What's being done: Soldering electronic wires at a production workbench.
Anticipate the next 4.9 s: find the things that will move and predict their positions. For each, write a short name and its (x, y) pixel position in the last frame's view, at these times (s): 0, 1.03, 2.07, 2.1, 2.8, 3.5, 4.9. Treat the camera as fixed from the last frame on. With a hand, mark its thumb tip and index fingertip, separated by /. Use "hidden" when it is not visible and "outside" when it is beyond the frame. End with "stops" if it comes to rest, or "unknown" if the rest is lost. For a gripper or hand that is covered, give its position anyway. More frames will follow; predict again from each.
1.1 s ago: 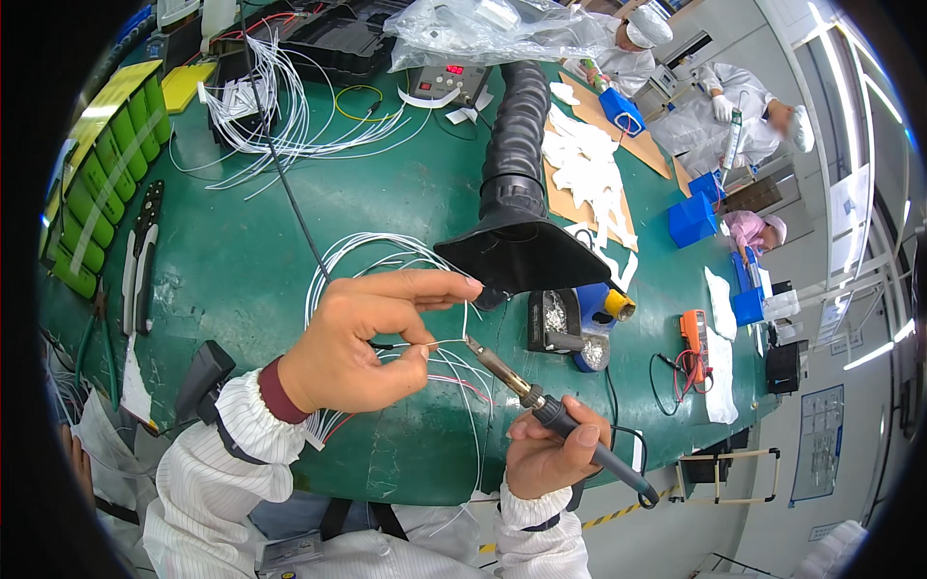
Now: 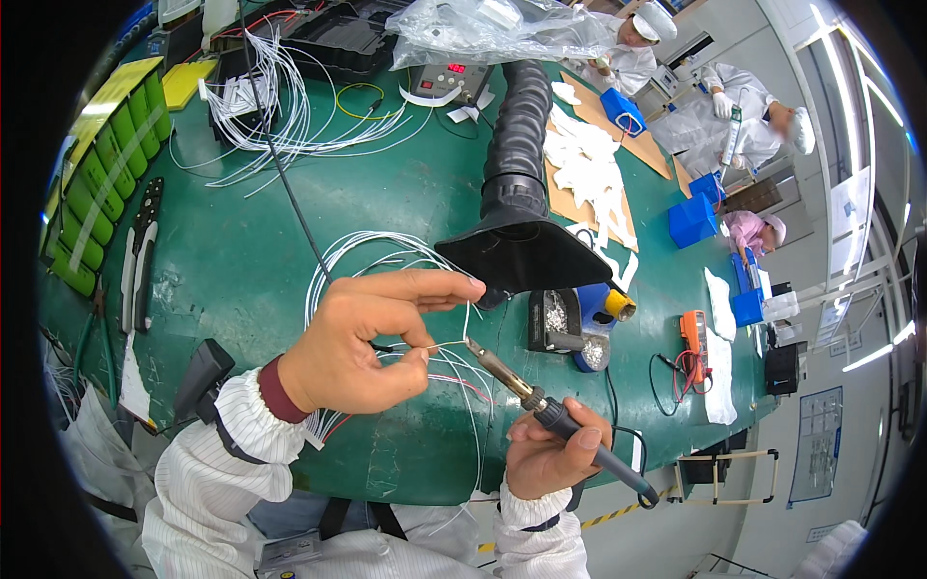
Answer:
soldering iron: (558, 418) (558, 419) (558, 417) (558, 417) (597, 388) (646, 343) (646, 343)
thin black cable: hidden (294, 205) (295, 208) (295, 208) (293, 202) (311, 218) (240, 183)
right hand: (590, 441)/(570, 405) (596, 440)/(572, 402) (597, 439)/(571, 402) (598, 439)/(570, 403) (581, 387)/(587, 368) (558, 357)/(562, 332) (477, 320)/(479, 310)

